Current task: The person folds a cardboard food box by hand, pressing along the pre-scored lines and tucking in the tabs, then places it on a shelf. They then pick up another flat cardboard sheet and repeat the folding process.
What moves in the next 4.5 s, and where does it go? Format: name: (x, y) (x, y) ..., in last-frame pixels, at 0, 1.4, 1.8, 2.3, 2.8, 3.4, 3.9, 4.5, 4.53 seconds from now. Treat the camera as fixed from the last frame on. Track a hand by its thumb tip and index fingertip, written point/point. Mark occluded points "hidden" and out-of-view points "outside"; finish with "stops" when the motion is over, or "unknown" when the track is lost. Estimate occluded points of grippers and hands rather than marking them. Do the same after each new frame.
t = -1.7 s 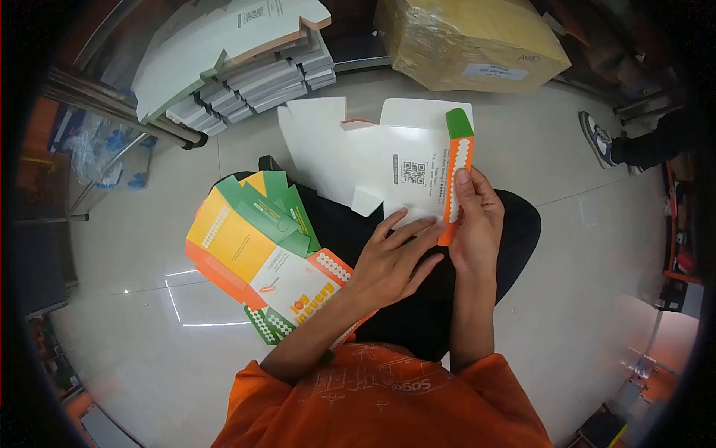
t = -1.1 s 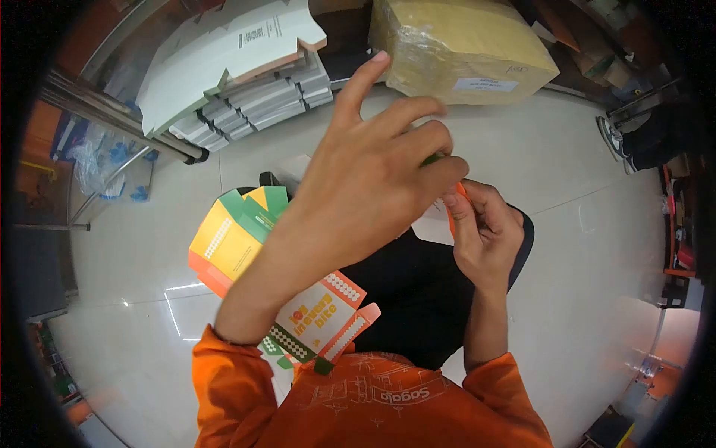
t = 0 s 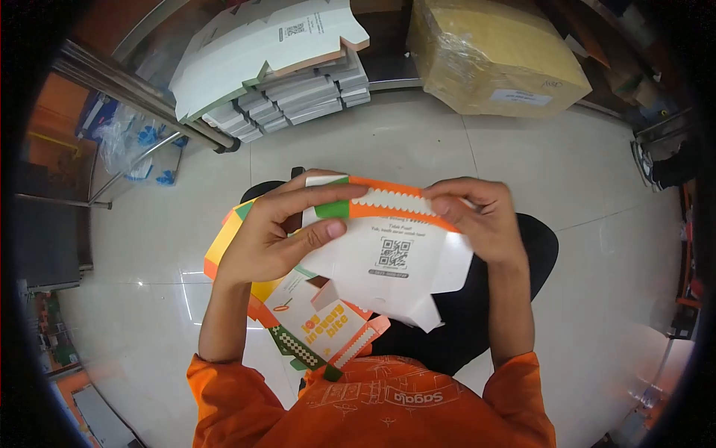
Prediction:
folding food box with white interior and QR code: (386, 249) (413, 253) (423, 248) (426, 250) (430, 262) (386, 186) (387, 161) stops
left hand: (344, 228)/(358, 187) (423, 227)/(440, 187) (434, 183)/(424, 165) (433, 181)/(425, 171) (440, 179)/(440, 173) (310, 97)/(324, 99) (372, 233)/(370, 210) (371, 225)/(377, 197) (375, 226)/(381, 199)
right hand: (432, 205)/(425, 189) (459, 204)/(456, 178) (488, 194)/(496, 167) (496, 193)/(509, 178) (478, 217)/(493, 197) (462, 236)/(462, 204) (447, 216)/(453, 198) (436, 242)/(440, 212) (435, 245)/(438, 215)

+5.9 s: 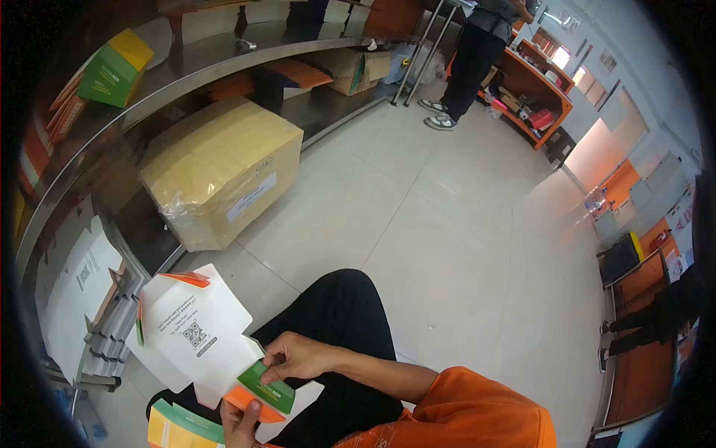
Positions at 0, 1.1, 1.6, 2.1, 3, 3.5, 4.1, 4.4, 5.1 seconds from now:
folding food box with white interior and QR code: (218, 358) (208, 356) (183, 362) (188, 362) (217, 310) (198, 346) (209, 319) (216, 306) (218, 321)
left hand: (254, 398)/(243, 377) (249, 390)/(232, 370) (221, 392)/(213, 371) (215, 401)/(212, 368) (212, 419)/(231, 378) (239, 413)/(237, 392) outside outside unknown
right hand: (264, 378)/(269, 373) (275, 377)/(276, 372) (273, 368)/(269, 360) (276, 373)/(269, 378) (262, 364)/(260, 349) (262, 375)/(259, 362) (266, 367)/(266, 345) (271, 355)/(274, 338) (257, 346)/(256, 335)

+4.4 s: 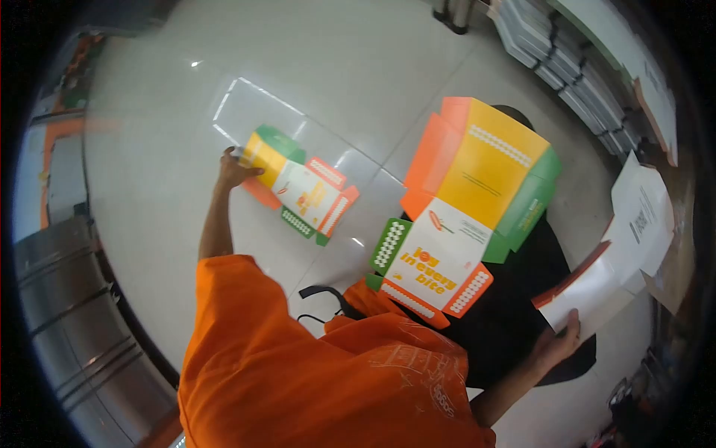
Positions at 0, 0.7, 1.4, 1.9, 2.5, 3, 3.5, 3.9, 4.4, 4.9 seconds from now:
folding food box with white interior and QR code: (621, 258) (610, 255) (611, 265) (605, 258) (602, 265) (588, 265) (520, 321) (553, 322) (529, 290) (536, 301)
flat colorful box sheet: (293, 183) (249, 183) (489, 224) (553, 268) hidden hidden hidden hidden hidden hidden
left hand: (260, 169)/(236, 148) (158, 101)/(188, 37) (523, 144)/(563, 98) (556, 444)/(567, 430) (592, 290)/(601, 266) (567, 286)/(567, 264) (476, 328)/(496, 321) (570, 309)/(592, 249) (550, 243)/(557, 214) (570, 244)/(580, 227)
right hand: (575, 311)/(577, 303) (589, 302)/(588, 290) (583, 314)/(587, 302) (574, 317)/(580, 304) (589, 322)/(585, 307) (600, 326)/(588, 317) (596, 313)/(597, 307) (587, 276)/(600, 241) (577, 284)/(584, 267) (564, 292)/(568, 291)

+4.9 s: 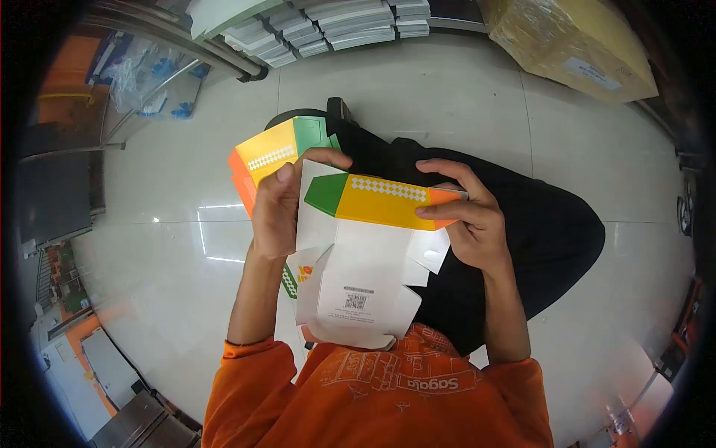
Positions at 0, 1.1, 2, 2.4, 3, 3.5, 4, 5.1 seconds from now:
folding food box with white interior and QR code: (367, 249) (362, 270) (369, 277) (371, 305) (382, 290) (387, 281) (424, 246) (435, 228)
left hand: (334, 178)/(343, 151) (343, 221)/(353, 206) (323, 243)/(337, 212) (323, 254)/(332, 227) (339, 250)/(339, 216) (366, 258)/(363, 242) (376, 275)/(400, 209) (366, 189)/(373, 169)
right hand: (442, 206)/(420, 206) (423, 229)/(417, 210) (433, 287)/(447, 212) (409, 341)/(405, 275) (443, 281)/(430, 243) (426, 262)/(433, 231) (468, 207)/(467, 211) (458, 293)/(481, 204)

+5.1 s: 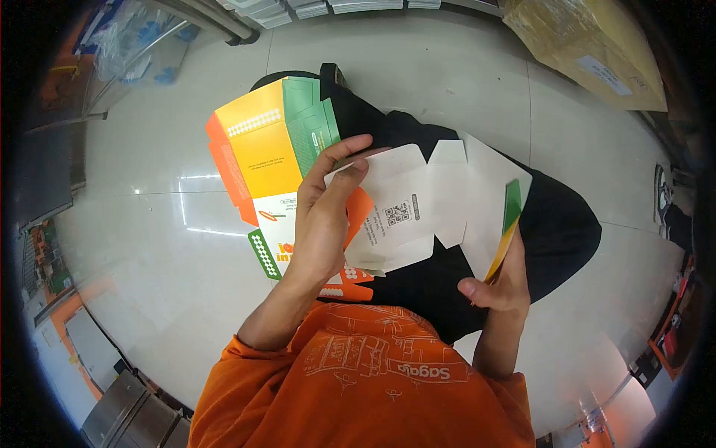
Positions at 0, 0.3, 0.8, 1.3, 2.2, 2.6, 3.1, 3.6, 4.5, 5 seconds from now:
folding food box with white interior and QR code: (436, 211) (444, 213) (413, 238) (393, 234) (489, 147) (457, 137) (478, 131) (476, 132) (460, 133) (460, 131)
stack of flat colorful box sheets: (280, 190) (280, 190) (280, 190) (280, 190) (280, 190) (280, 190) (280, 190) (215, 211) (236, 126) (244, 113)
left hand: (362, 161)/(371, 139) (370, 163)/(388, 138) (334, 140)/(433, 126) (382, 120)/(380, 172) (499, 183)/(522, 149) (299, 405)/(349, 397) (208, 214)/(202, 197) (244, 224)/(219, 228) (260, 165)/(251, 181) (260, 152)/(247, 161)
right hand: (457, 283)/(484, 188) (454, 314)/(483, 203) (395, 340)/(421, 221) (460, 326)/(476, 208) (552, 171)/(540, 154) (547, 172)/(546, 156) (555, 174)/(554, 162) (553, 173)/(552, 161) (547, 166)/(542, 153) (546, 164)/(542, 153)

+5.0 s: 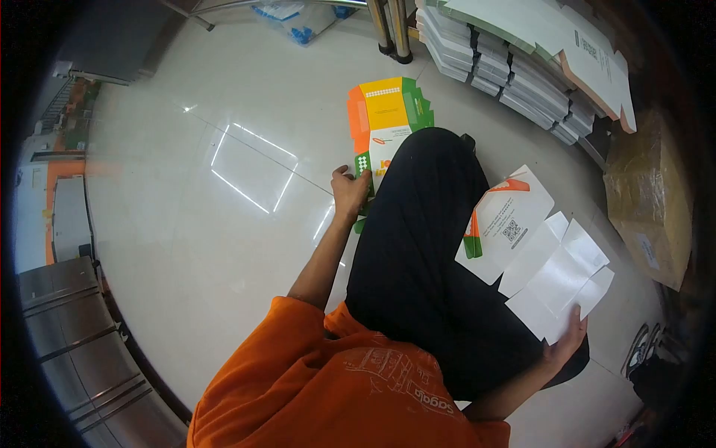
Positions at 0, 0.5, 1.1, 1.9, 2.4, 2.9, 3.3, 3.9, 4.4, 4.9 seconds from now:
folding food box with white interior and QR code: (534, 249) (533, 249) (538, 257) (548, 264) (582, 293) (563, 333) (515, 325) (481, 300) (484, 297) (498, 297)
stack of flat colorful box sheets: (386, 134) (342, 124) (280, 129) (572, 75) (574, 67) (569, 72) stops
left hand: (366, 169)/(344, 167) (334, 154)/(332, 151) (328, 206)/(317, 172) (464, 111)/(445, 67) (491, 29)/(477, 45) (612, 360)/(646, 326) (534, 292)/(543, 273) (480, 248)/(480, 244) (482, 247)/(478, 239) (513, 246)/(510, 228)
right hand: (578, 303)/(578, 292) (579, 304)/(578, 290) (582, 316)/(582, 301) (583, 321)/(581, 306) (589, 336)/(588, 320) (583, 344)/(581, 324) (542, 330)/(540, 311) (530, 305)/(546, 278) (551, 303)/(539, 280) (537, 300)/(536, 283)

